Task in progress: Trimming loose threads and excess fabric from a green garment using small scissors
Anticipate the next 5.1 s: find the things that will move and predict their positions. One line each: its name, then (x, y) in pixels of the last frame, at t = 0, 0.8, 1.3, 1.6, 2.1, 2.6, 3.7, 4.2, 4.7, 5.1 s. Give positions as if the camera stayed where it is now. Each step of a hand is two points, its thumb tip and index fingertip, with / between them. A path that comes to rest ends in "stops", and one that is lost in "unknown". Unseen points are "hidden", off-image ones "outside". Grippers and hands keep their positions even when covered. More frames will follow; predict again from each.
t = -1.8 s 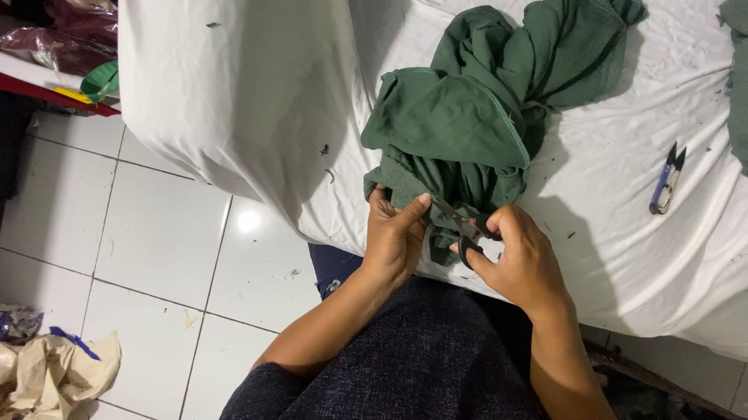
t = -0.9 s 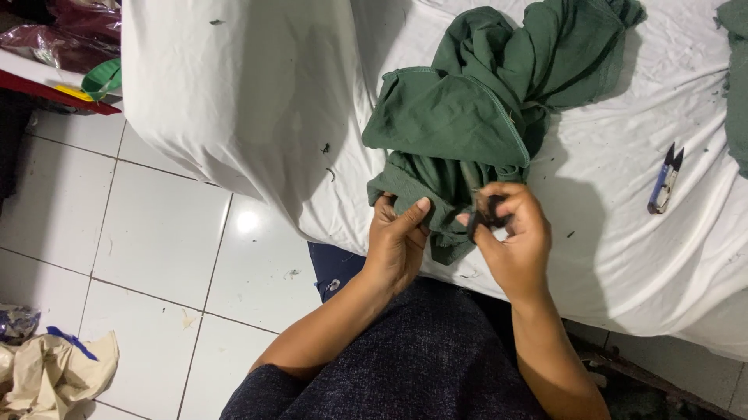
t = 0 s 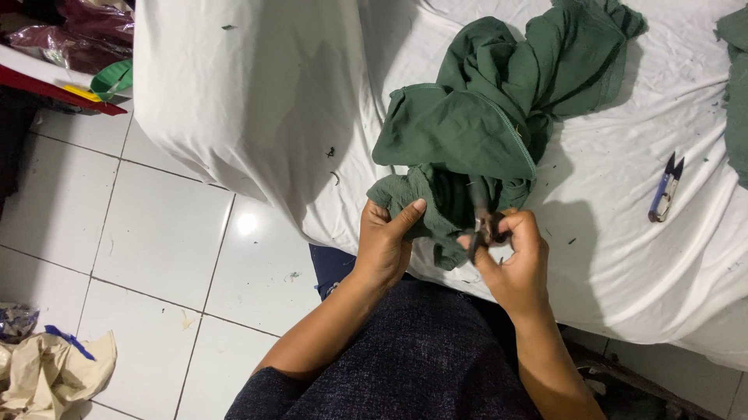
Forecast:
green garment with black tag: (491, 120) (490, 119) (485, 122) (480, 101) (471, 107) (547, 145) (497, 65) (505, 124) stops
small black-handled scissors: (482, 219) (462, 222) (495, 202) (509, 145) (501, 64) hidden hidden (558, 210) (471, 218) (459, 221)
left hand: (425, 196)/(409, 196) (430, 200)/(414, 200) (416, 182)/(400, 177) (414, 173)/(400, 161) (395, 196)/(384, 182) (402, 197)/(398, 175) (381, 182)/(383, 136) (414, 194)/(424, 186) (406, 204)/(414, 200) (413, 206)/(428, 203)
right hand: (459, 237)/(495, 237) (463, 240)/(486, 235) (470, 212)/(506, 223) (491, 147)/(534, 165) (488, 72)/(509, 69) (578, 176)/(598, 173) (602, 29)/(662, 50) (536, 197)/(565, 216) (454, 220)/(486, 227) (456, 216)/(478, 233)

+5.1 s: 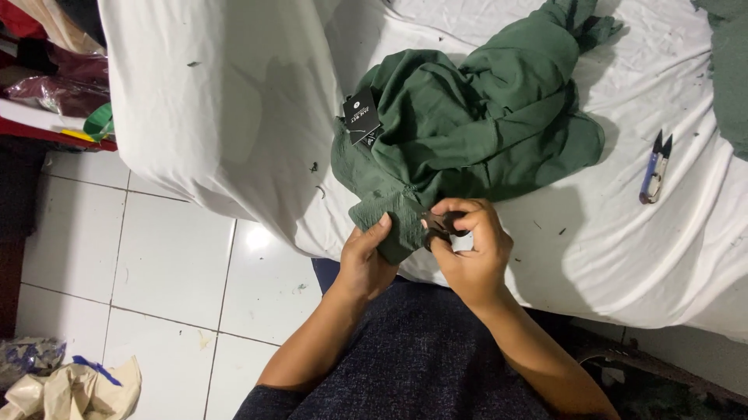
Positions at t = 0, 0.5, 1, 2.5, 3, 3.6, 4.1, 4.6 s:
green garment with black tag: (467, 128) (463, 129) (463, 128) (450, 125) stops
small black-handled scissors: (437, 224) (495, 200) (498, 161) (467, 201) (441, 213) (448, 225) (446, 232) (444, 230)
left hand: (391, 213)/(406, 209) (375, 212)/(391, 208) (371, 211)/(386, 203) (396, 202)/(395, 207) (401, 205)/(399, 212) (387, 199)/(390, 196) (391, 202)/(394, 199) (396, 204)/(398, 203)
right hand: (434, 219)/(455, 234) (475, 197)/(502, 213) (478, 165)/(504, 176) (439, 205)/(469, 216) (425, 209)/(455, 220) (438, 233)/(467, 235) stops

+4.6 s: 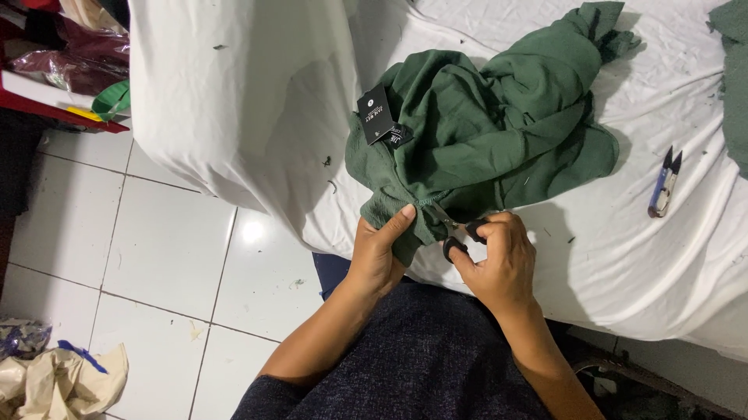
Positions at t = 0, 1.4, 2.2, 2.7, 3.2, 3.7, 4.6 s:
green garment with black tag: (482, 126) (479, 128) (482, 124) (488, 137) stops
small black-handled scissors: (457, 232) (482, 213) (459, 196) (473, 226) (476, 228) (488, 227) (438, 217)
left hand: (415, 203)/(417, 202) (425, 211)/(425, 206) (457, 229)/(460, 221) (405, 198)/(399, 188) (416, 191)/(400, 183) (383, 178)/(379, 177) (377, 177)/(382, 180)
right hand: (450, 238)/(480, 237) (448, 231)/(488, 220) (439, 212)/(479, 207) (455, 235)/(488, 232) (461, 242)/(492, 240) (475, 240)/(505, 240) (437, 244)/(459, 226)

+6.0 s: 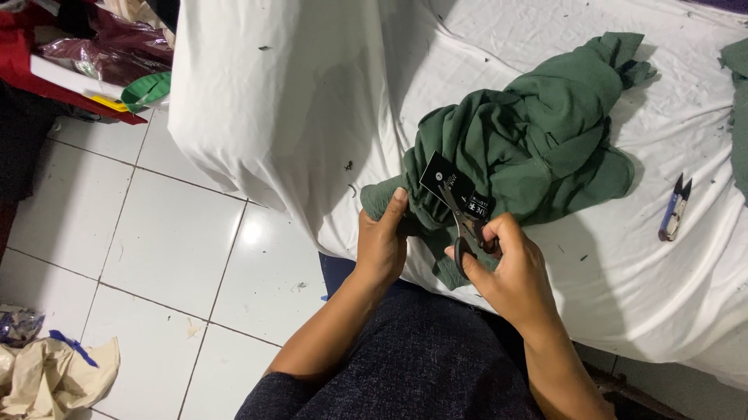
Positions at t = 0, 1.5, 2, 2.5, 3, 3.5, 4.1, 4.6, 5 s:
small black-handled scissors: (463, 224) (450, 228) (448, 226) (470, 222) (454, 230) (456, 224) (477, 216) (457, 237) (456, 238)
left hand: (401, 187)/(411, 192) (424, 204)/(417, 200) (427, 204)/(419, 202) (416, 200)/(410, 198) (412, 193)/(415, 195) (416, 201)/(418, 199) (414, 194)/(416, 192) (421, 197)/(416, 194) (426, 205)/(418, 197)
right hand: (455, 254)/(486, 245) (446, 247)/(479, 237) (443, 241)/(476, 236) (450, 234)/(481, 240) (454, 249)/(483, 234) (450, 238)/(484, 231) (467, 230)/(496, 233) (456, 256)/(484, 243) (453, 259)/(481, 245)

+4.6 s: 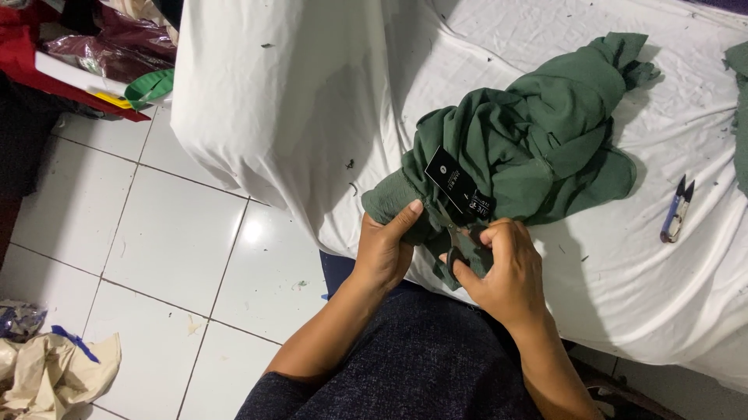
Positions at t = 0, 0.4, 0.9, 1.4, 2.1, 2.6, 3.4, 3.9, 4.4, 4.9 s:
green garment with black tag: (512, 152) (512, 152) (513, 154) (511, 159) (513, 163) (523, 172) (527, 167) (532, 164) (530, 158) (534, 154)
small black-handled scissors: (457, 238) (456, 239) (451, 240) (500, 224) (567, 245) (521, 248) (465, 236) (503, 231) (483, 248) (483, 241)
left hand: (421, 197)/(417, 194) (426, 206)/(419, 198) (426, 204)/(416, 194) (408, 199)/(404, 188) (424, 226)/(415, 204) (423, 246)/(425, 232) (425, 260)/(440, 245) (441, 231)/(446, 240) (449, 219)/(445, 223) (458, 217)/(451, 222)
right hand: (456, 257)/(484, 244) (453, 259)/(481, 246) (447, 265)/(475, 243) (473, 240)/(524, 219) (543, 242)/(585, 251) (498, 243)/(552, 248) (446, 239)/(489, 230) (472, 228)/(512, 218) (470, 257)/(514, 255) (489, 244)/(513, 249)

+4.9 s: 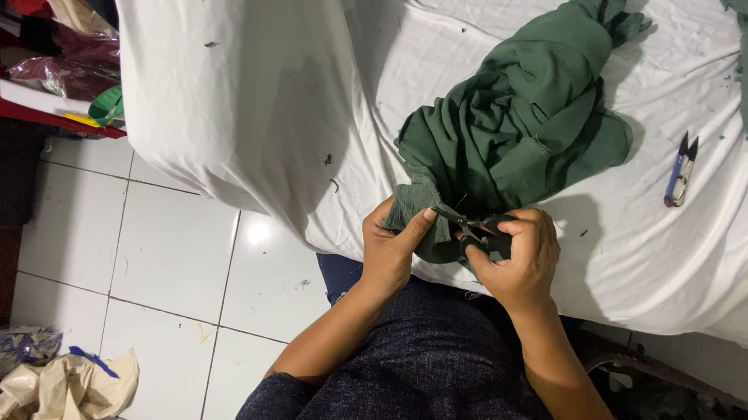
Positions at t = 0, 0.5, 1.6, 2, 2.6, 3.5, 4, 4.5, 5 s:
small black-handled scissors: (471, 228) (482, 225) (467, 226) (470, 226) (493, 222) (488, 224) (478, 235) (480, 236) (491, 238)
left hand: (439, 206)/(433, 212) (439, 206)/(432, 215) (445, 214)/(439, 219) (444, 213)/(439, 218) (456, 224)/(449, 215) (445, 205)/(446, 195) (445, 208)/(445, 197) (451, 210)/(447, 202) (450, 213)/(447, 204)
right hand: (477, 229)/(502, 234) (489, 222)/(507, 230) (465, 245)/(494, 237) (467, 241)/(494, 234) (466, 227)/(499, 232) (463, 233)/(494, 239) (478, 255)/(510, 252) (482, 252)/(512, 253) (480, 255)/(514, 257)

